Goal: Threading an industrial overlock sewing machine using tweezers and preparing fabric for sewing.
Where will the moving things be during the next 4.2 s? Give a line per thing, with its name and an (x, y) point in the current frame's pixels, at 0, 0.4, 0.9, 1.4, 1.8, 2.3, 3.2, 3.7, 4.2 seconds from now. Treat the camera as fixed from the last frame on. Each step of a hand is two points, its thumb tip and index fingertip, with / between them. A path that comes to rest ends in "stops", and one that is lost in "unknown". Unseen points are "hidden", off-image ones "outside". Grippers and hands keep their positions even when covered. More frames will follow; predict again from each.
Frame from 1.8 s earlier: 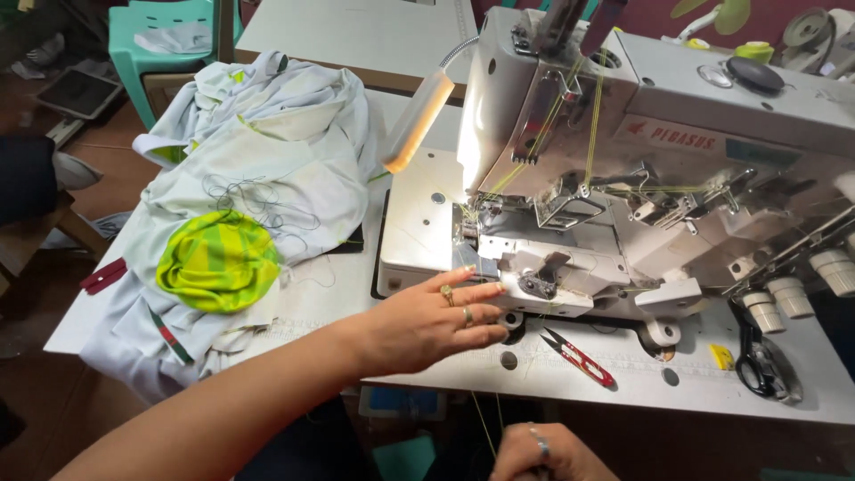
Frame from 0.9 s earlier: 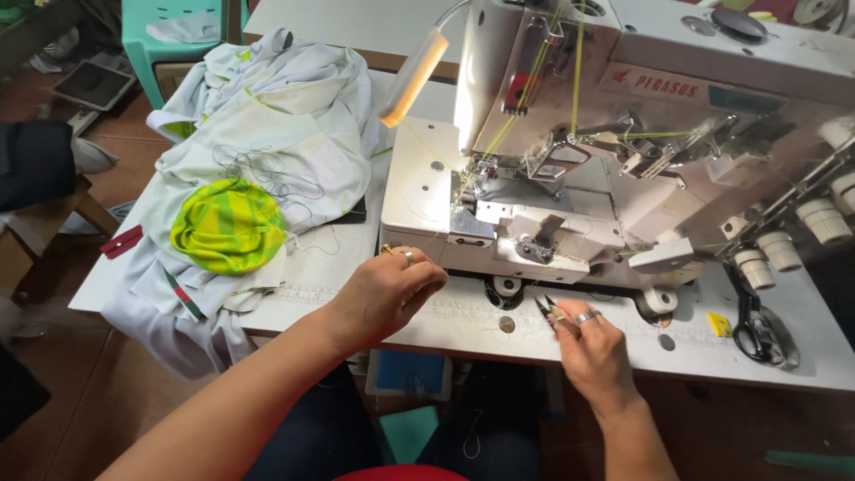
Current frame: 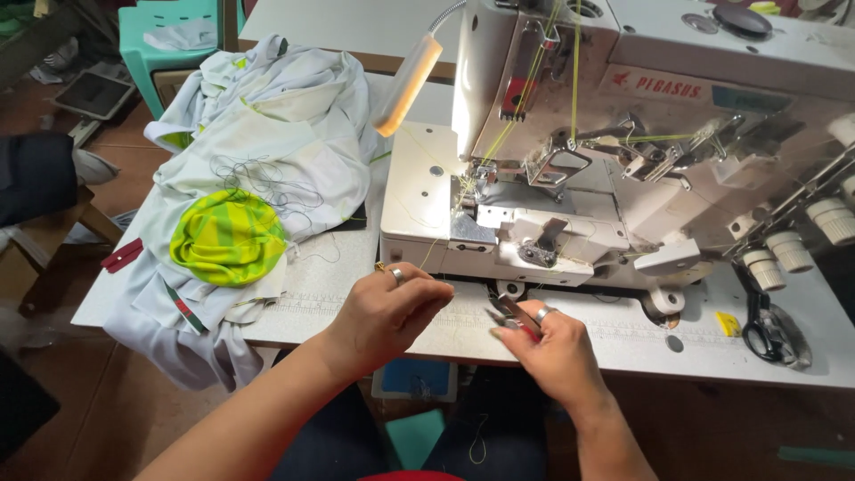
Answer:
red thread snips: (506, 318) (536, 319) (534, 317) hidden hidden hidden hidden hidden hidden
long metal tweezers: hidden hidden (601, 250) (524, 298) (506, 284) (540, 262) (543, 208) stops
neon yellow sewing thread: (430, 251) (442, 224) (420, 207) (459, 229) (453, 226) (455, 216) (469, 192) stops
left hand: (447, 297)/(447, 293) (420, 238)/(421, 237) (388, 220)/(388, 212) (450, 264)/(459, 246) (448, 259)/(458, 243) (431, 236)/(439, 213) (449, 196)/(464, 181) (449, 194)/(462, 181) (448, 182)/(463, 172)
right hand: (496, 333)/(504, 325) (570, 310)/(567, 293) (586, 279)/(594, 257) (484, 286)/(500, 278) (463, 273)/(472, 264) (494, 254)/(504, 246) (496, 194)/(502, 197) stops

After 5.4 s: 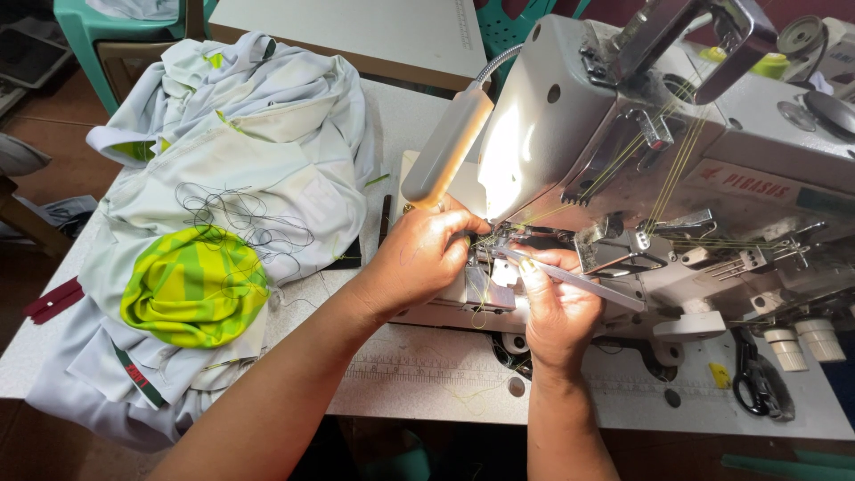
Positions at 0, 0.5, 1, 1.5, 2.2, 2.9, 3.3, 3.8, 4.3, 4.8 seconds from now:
long metal tweezers: (576, 279) (578, 279) (576, 279) (572, 281) (571, 282) (632, 360) (681, 408) (626, 380) (631, 388) (633, 387)
neon yellow sewing thread: (490, 250) (490, 249) (491, 250) (491, 244) (488, 242) (466, 227) (435, 213) (406, 218) (474, 240) (430, 207)
left hand: (465, 234)/(488, 228) (464, 230)/(490, 227) (463, 232)/(487, 229) (472, 242)/(484, 239) (482, 243)/(476, 239) (430, 213)/(441, 203) (388, 196)/(404, 158) (345, 192)/(333, 199) (474, 245)/(466, 225) (371, 165)/(359, 178)
right hand: (524, 258)/(529, 259) (526, 258)/(530, 261) (524, 257)/(529, 259) (525, 259)/(528, 260) (524, 261)/(529, 263) (587, 347)/(599, 336) (649, 387)/(651, 379) (643, 380)/(633, 363) stops

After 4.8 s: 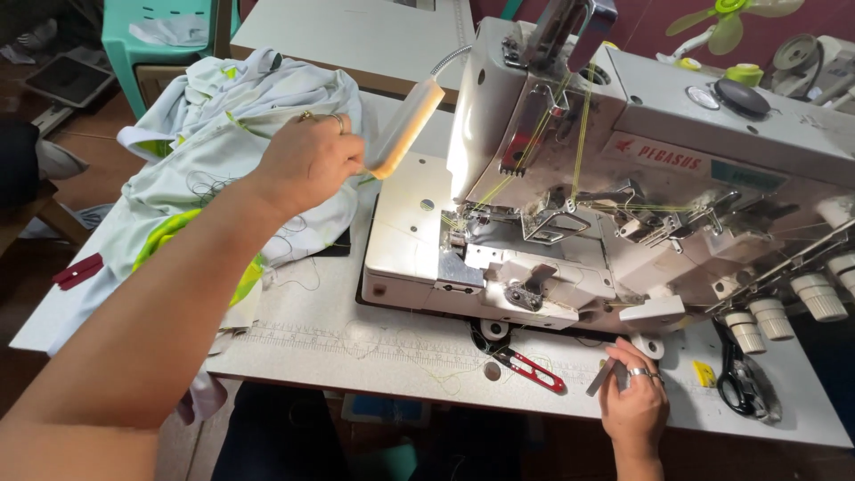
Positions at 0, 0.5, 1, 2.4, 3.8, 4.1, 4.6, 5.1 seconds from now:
red thread snips: (530, 369) (530, 369) (530, 369) (517, 365) (287, 425) (255, 421) (553, 372) (391, 407)
long metal tweezers: (603, 374) (612, 369) (609, 362) (623, 390) stops
white shirt with neon green cuffs: (220, 174) (220, 174) (220, 174) (216, 285) (264, 268) (264, 273) (273, 271) (271, 265)
neon yellow sewing thread: (407, 198) (430, 217) (415, 217) stops
left hand: (351, 157)/(340, 168) (419, 223)/(416, 200) (388, 275)/(367, 217) (358, 433)/(386, 417) (237, 455)/(255, 447) (246, 456)/(261, 452) (264, 387)/(266, 421) (246, 436)/(269, 442)
right hand: (614, 363)/(607, 355) (620, 367)/(615, 353) (634, 386)/(624, 353) (512, 385)/(516, 361) (290, 449)/(296, 425) (254, 444)/(258, 422) (561, 387)/(551, 366) (367, 449)/(378, 410)

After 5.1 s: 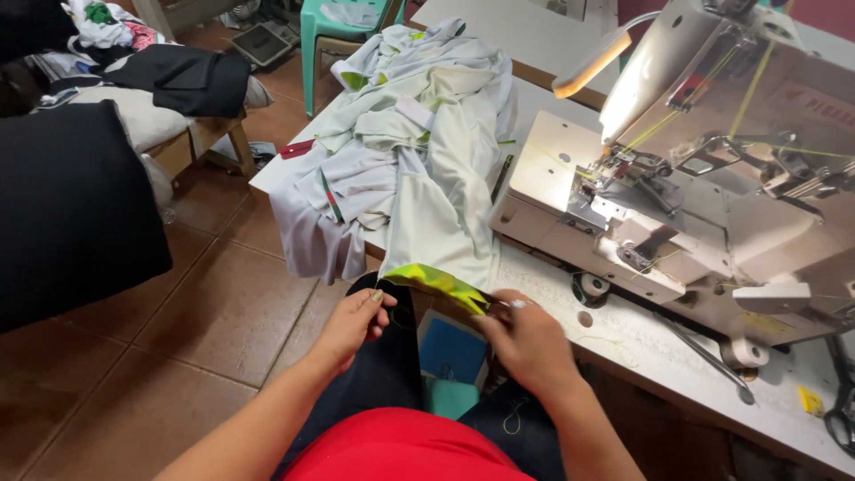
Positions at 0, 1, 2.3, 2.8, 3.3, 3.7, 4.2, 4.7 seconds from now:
red thread snips: (497, 305) (652, 329) hidden (667, 344) stops
white shirt with neon green cuffs: (434, 167) (435, 169) (501, 201) (480, 420) (296, 261) (438, 116) (421, 134) (427, 126)
left hand: (380, 293)/(393, 305) (432, 243)/(410, 266) (459, 52)/(470, 71) (360, 436)/(351, 396) (324, 313)/(332, 308) outside (583, 258)/(611, 197) (564, 151)/(559, 122)
right hand: (479, 319)/(490, 298) (654, 336)/(659, 316) (649, 375)/(583, 324) (758, 452)/(705, 430) (667, 373)/(624, 369) (513, 254)/(501, 246) (493, 274)/(489, 271) (502, 262)/(493, 257)

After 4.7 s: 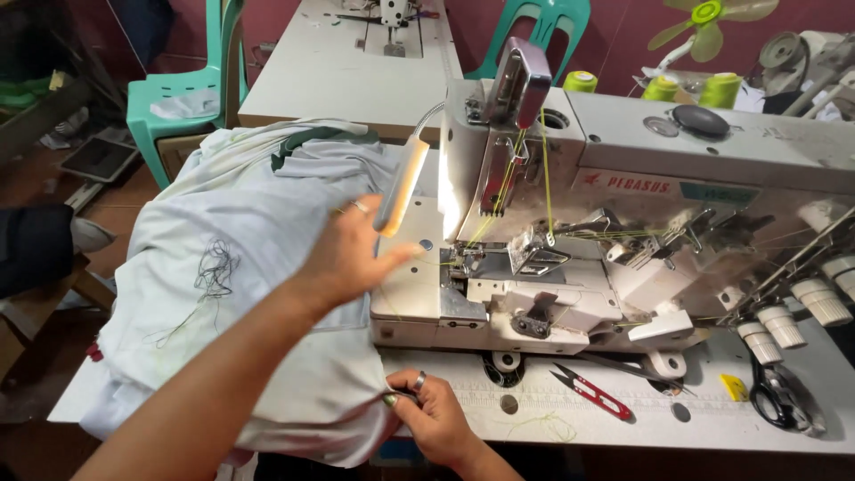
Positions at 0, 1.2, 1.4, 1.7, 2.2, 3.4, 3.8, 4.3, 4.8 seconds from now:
white shirt with neon green cuffs: (247, 274) (251, 307) (245, 317) (224, 332) (223, 327) (247, 335) (231, 348) (244, 342) (249, 339)
tangle of dark loose thread: (214, 271) (214, 271) (214, 271) (214, 271) (214, 271) (9, 468) outside outside outside
left hand: (412, 249)/(397, 215) (379, 430)/(368, 427) (358, 433)/(358, 432) (323, 448)/(310, 446) (202, 439)/(198, 420) outside outside/(321, 451) outside/(366, 465) (332, 468)/(343, 477)
right hand: (391, 393)/(380, 388) (391, 400)/(393, 365) (374, 434)/(372, 412) (367, 428)/(348, 422) (386, 404)/(378, 399) (397, 419)/(386, 405) (380, 467)/(371, 464) outside (399, 472)/(392, 471)

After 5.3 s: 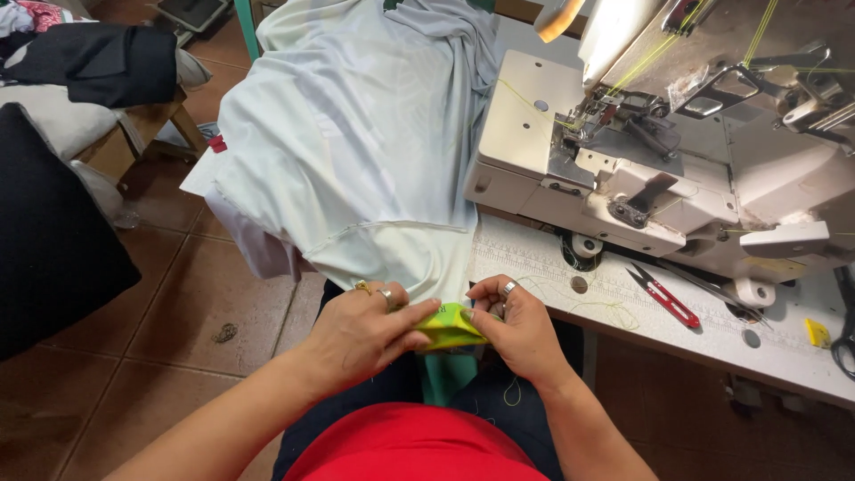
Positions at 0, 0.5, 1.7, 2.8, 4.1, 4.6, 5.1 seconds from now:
white shirt with neon green cuffs: (361, 154) (354, 116) (402, 35) (383, 37) (403, 28) (413, 23) (417, 2)
left hand: (423, 325)/(436, 297) (405, 222)/(414, 219) (564, 97)/(553, 93) (543, 88)/(542, 49) (551, 138)/(551, 131) (556, 137)/(554, 129) (537, 189)/(521, 171)
right hand: (470, 314)/(469, 296) (461, 275)/(460, 262) (586, 163)/(584, 158) (589, 171)/(584, 166) unknown

